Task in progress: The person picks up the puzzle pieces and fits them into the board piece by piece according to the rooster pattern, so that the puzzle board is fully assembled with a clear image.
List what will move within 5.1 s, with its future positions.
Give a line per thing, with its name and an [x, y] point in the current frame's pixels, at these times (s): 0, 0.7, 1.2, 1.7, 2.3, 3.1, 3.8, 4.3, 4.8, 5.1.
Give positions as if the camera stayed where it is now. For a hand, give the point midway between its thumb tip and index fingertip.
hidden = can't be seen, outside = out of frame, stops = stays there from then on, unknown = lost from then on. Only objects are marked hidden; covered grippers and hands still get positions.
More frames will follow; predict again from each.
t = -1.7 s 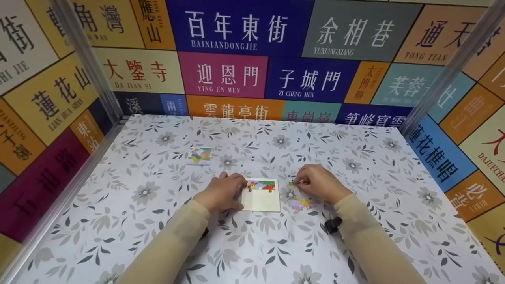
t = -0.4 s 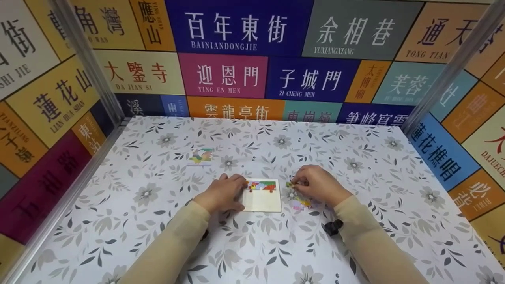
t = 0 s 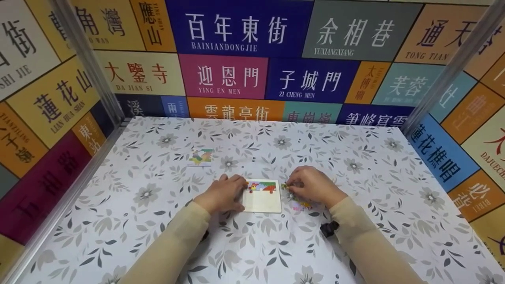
green and purple puzzle piece: [286, 187] [275, 189] [269, 191] [266, 192] [258, 195] [251, 196] stops
right hand: [292, 184] [283, 186] [278, 188] [274, 189] [267, 191] [257, 192] stops

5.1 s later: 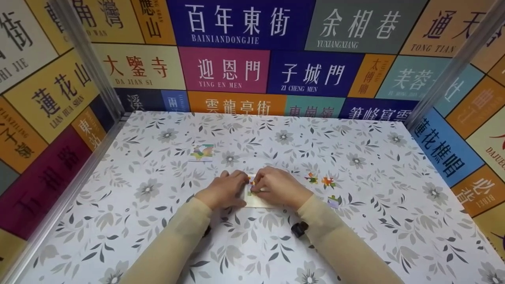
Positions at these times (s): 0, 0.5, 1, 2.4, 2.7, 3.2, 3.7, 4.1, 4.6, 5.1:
right hand: [258, 189] [259, 188] [258, 188] [267, 185] [274, 185] [286, 184] [294, 184] [299, 183] [310, 181] [316, 178]

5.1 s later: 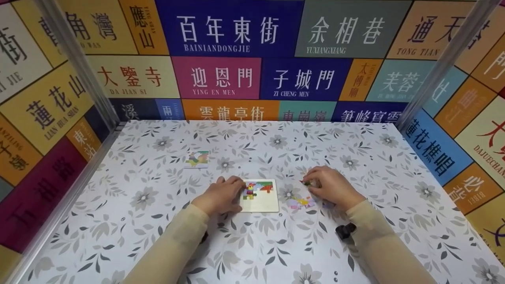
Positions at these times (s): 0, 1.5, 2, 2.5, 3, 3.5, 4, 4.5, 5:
dark green multicolored puzzle piece: [307, 183] [306, 183] [304, 184] [303, 185] [297, 187] [291, 190] [287, 192] [280, 193] [273, 194]
right hand: [310, 181] [311, 179] [310, 180] [310, 181] [305, 184] [299, 186] [294, 188] [287, 189] [280, 191]

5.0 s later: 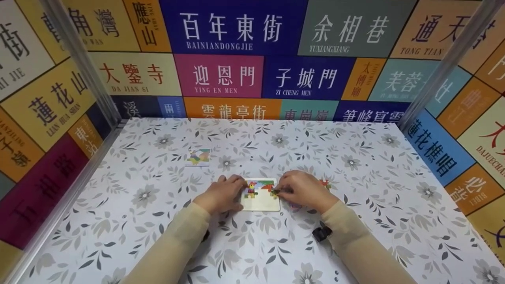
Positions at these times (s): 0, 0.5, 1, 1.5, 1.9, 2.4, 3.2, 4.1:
dark green multicolored puzzle piece: [275, 192] [269, 194] [263, 194] [259, 194] stops
right hand: [281, 190] [275, 190] [270, 191] [267, 191] [266, 192] [267, 192] [276, 191] [300, 187]

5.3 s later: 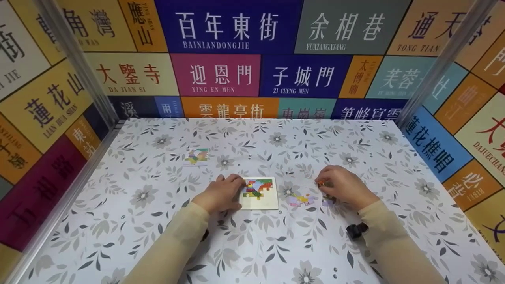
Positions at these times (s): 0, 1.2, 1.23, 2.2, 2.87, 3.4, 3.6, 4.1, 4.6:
orange and green puzzle piece: [321, 183] [322, 182] [323, 181] [319, 182] [311, 184] [301, 185] [296, 185] [289, 187] [280, 187]
right hand: [322, 182] [329, 181] [329, 181] [327, 182] [318, 183] [309, 185] [304, 185] [297, 185] [289, 187]

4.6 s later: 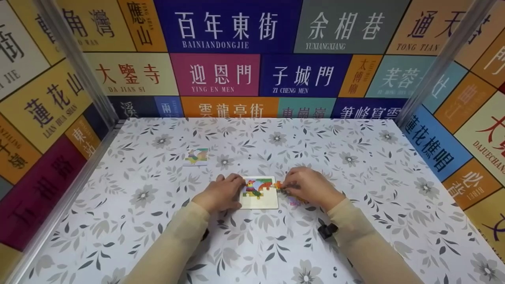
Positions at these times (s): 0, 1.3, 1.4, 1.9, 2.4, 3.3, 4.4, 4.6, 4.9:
orange and green puzzle piece: [279, 186] [268, 190] stops
right hand: [288, 186] [274, 191] [274, 191] [275, 193] [277, 190] [285, 189] [299, 194] [299, 196] [300, 199]

